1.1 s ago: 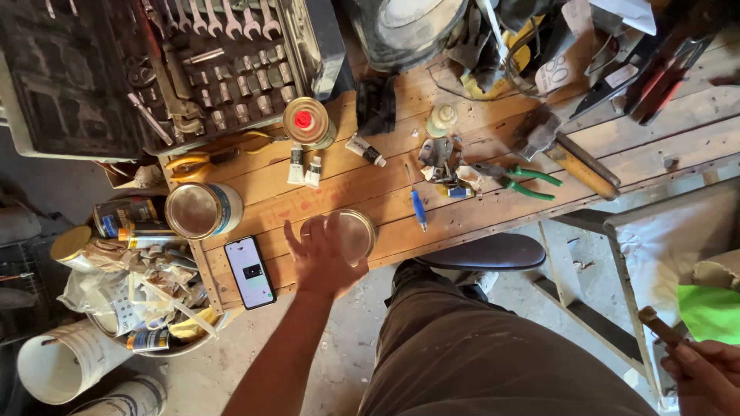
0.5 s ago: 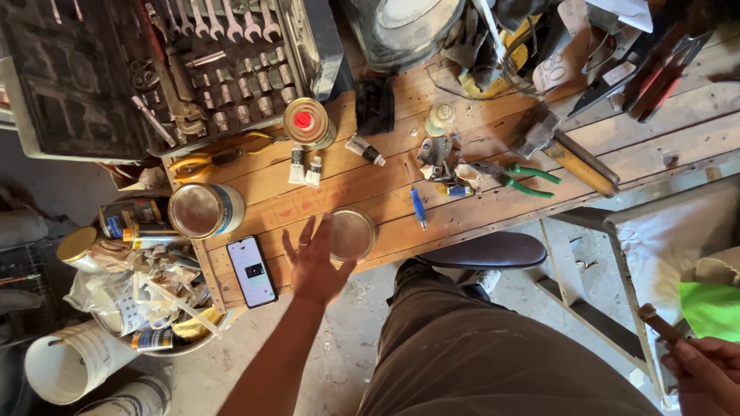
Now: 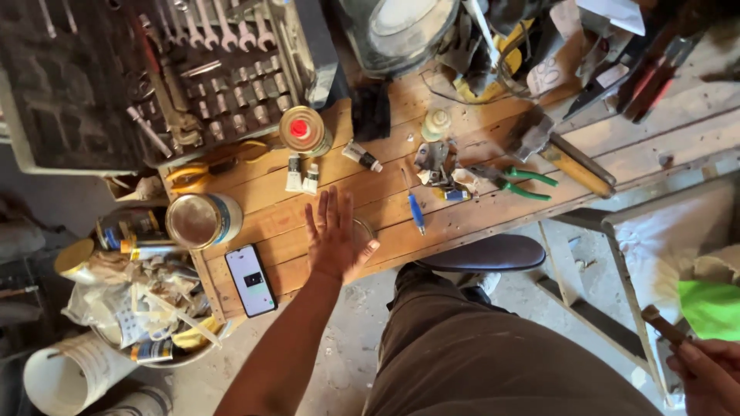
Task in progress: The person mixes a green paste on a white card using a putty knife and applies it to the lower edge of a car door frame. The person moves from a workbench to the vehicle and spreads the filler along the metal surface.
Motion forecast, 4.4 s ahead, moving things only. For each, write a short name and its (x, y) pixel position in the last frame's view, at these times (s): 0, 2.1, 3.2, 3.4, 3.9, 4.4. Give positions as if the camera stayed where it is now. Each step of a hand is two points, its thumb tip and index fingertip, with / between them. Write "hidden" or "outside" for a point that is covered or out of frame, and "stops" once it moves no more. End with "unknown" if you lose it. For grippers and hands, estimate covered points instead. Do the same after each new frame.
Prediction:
flat metal putty knife: (665, 327) (667, 335) (621, 337) (644, 330) (651, 324) (690, 359)
left hand: (380, 241)/(345, 193) (253, 209)/(265, 205) (393, 216)/(380, 189) (390, 190)/(382, 163) (269, 182)/(384, 152) (436, 308)/(452, 286)
right hand: (696, 356)/(704, 344) (684, 354)/(675, 356) (648, 361)/(647, 357) (674, 357)/(680, 348) (677, 354)/(685, 347) (720, 391)/(736, 386)

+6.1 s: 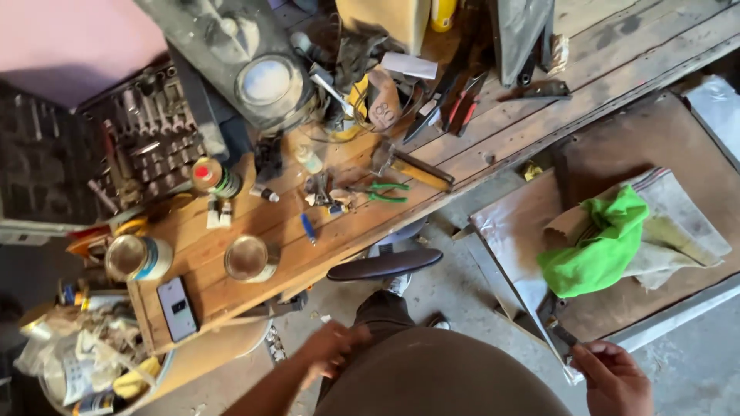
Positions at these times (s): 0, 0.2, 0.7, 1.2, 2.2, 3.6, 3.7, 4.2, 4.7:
flat metal putty knife: (565, 337) (565, 322) (551, 351) (571, 356) (657, 375) (620, 350) (619, 336) (536, 307) (470, 287)
folded white paper card: (409, 66) (409, 66) (409, 66) (409, 69) (660, 369) (594, 381) (558, 355) (386, 268) (350, 233)
left hand: (360, 341)/(350, 340) (339, 351)/(337, 362) (381, 174)/(382, 185) (409, 72)/(408, 84) (588, 373)/(629, 337) (536, 388)/(575, 354) (508, 368)/(550, 325) (371, 287)/(378, 267) (348, 256)/(339, 245)
right hand: (585, 353)/(588, 351) (584, 341)/(588, 337) (566, 373)/(575, 373) unknown

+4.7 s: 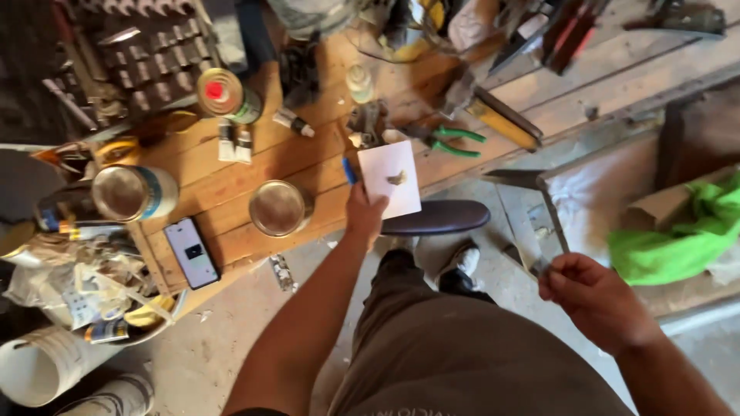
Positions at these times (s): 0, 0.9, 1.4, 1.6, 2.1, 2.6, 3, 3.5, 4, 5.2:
flat metal putty knife: (541, 270) (562, 270) (452, 233) (445, 220) (410, 189) (412, 152) (431, 161) (465, 176) (521, 203) (573, 213)
folded white paper card: (390, 179) (392, 175) (392, 175) (392, 175) (392, 175) (392, 172) (402, 170) (410, 165) (454, 212) (488, 211)
black and white squeeze tube: (293, 121) (327, 133) (421, 260) (412, 250) (403, 192) (402, 168) (415, 178) (424, 183) (463, 220) (501, 229)
small white tube cap: (309, 132) (372, 204) (420, 259) (411, 249) (358, 181) (317, 130) stops
left hand: (384, 204)/(373, 190) (326, 135)/(328, 135) (424, 262)/(422, 249) (415, 250)/(414, 247) (375, 194)/(376, 192) (382, 194)/(359, 181) (378, 186)/(365, 171) (393, 179)/(393, 172) (417, 230)/(440, 201) (442, 233)/(470, 197)
right hand: (559, 284)/(555, 274) (572, 291)/(554, 271) (430, 270)/(459, 254) (420, 270)/(453, 242) (406, 203)/(431, 186) (417, 176)/(428, 168) (428, 180)/(441, 179) (431, 184)/(445, 188) (475, 219)/(514, 230) (506, 226)/(563, 247)

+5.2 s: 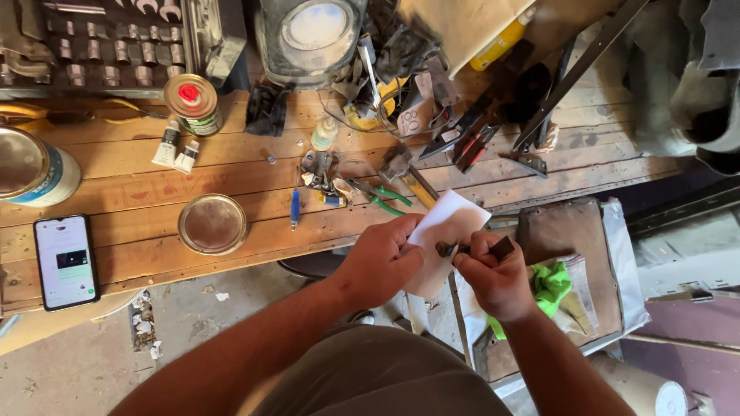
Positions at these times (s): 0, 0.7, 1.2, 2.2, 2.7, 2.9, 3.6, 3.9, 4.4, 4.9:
flat metal putty knife: (499, 248) (594, 287) (523, 289) (278, 156) (256, 163) (249, 166) (471, 252) (540, 331) outside outside
folded white paper card: (442, 243) (474, 266) (307, 278) (149, 231) (144, 239) (142, 234) (449, 217) (550, 304) (634, 404) outside
black and white squeeze tube: (458, 251) (574, 298) (496, 291) (255, 185) stops
left hand: (413, 251)/(432, 229) (458, 283)/(454, 248) (292, 299)/(285, 271) (130, 257)/(138, 234) (127, 262)/(134, 239) (126, 256)/(132, 230) (404, 231)/(429, 198) (509, 312)/(532, 279) outside/(617, 387) outside/(632, 415)
right hand: (452, 257)/(493, 272) (545, 299)/(579, 313) (472, 299)/(517, 309) (278, 173)/(282, 164) (262, 174)/(252, 172) (262, 169)/(254, 163) (466, 280)/(481, 274) (541, 363)/(544, 359) outside outside

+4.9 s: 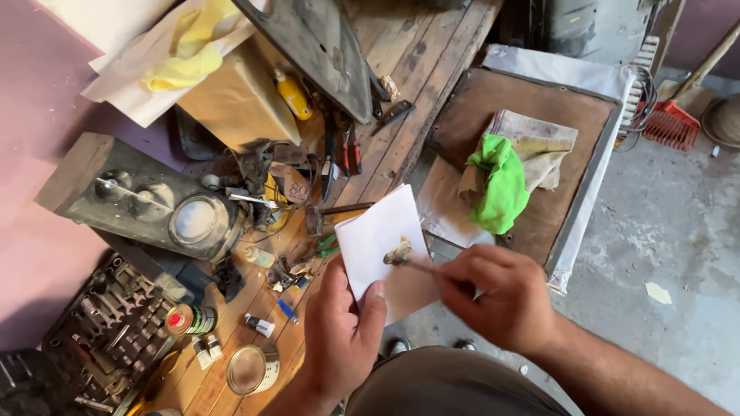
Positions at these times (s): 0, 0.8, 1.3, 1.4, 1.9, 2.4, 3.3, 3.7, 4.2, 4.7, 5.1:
flat metal putty knife: (417, 266) (317, 270) (306, 270) (303, 271) hidden hidden hidden hidden outside outside outside
folded white paper card: (387, 254) (288, 266) (280, 263) (286, 265) (349, 260) (520, 265) outside outside outside outside outside
left hand: (376, 290)/(368, 253) (277, 295)/(270, 259) (266, 292)/(267, 260) (269, 292)/(270, 261) (325, 287)/(329, 252) (486, 293)/(492, 254) outside outside outside outside outside
right hand: (439, 281)/(441, 279) (330, 285)/(331, 287) (308, 291)/(308, 292) (313, 289)/(314, 294) (377, 297)/(374, 292) (565, 322)/(570, 317) outside outside outside outside outside

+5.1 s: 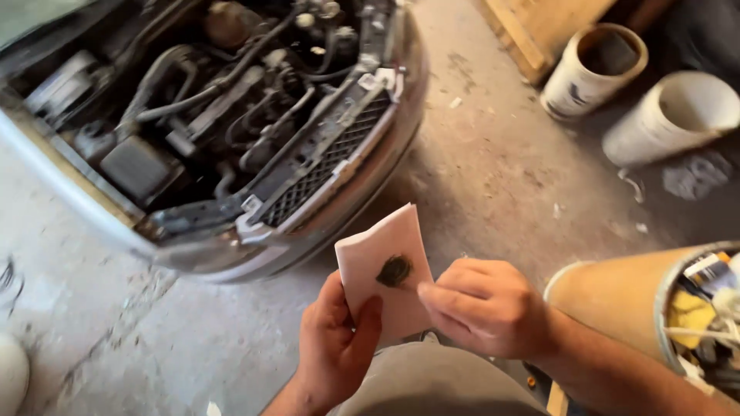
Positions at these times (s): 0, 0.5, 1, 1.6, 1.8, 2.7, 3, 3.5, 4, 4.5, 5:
flat metal putty knife: (408, 289) (444, 108) outside outside outside hidden hidden outside outside outside outside
folded white paper card: (386, 275) (429, 110) outside outside outside outside outside outside outside outside outside
left hand: (373, 313)/(373, 279) (409, 137)/(419, 104) (491, 15)/outside outside outside outside outside outside outside outside outside
right hand: (432, 300)/(427, 288) (461, 118)/(458, 105) outside outside outside outside outside outside outside outside outside

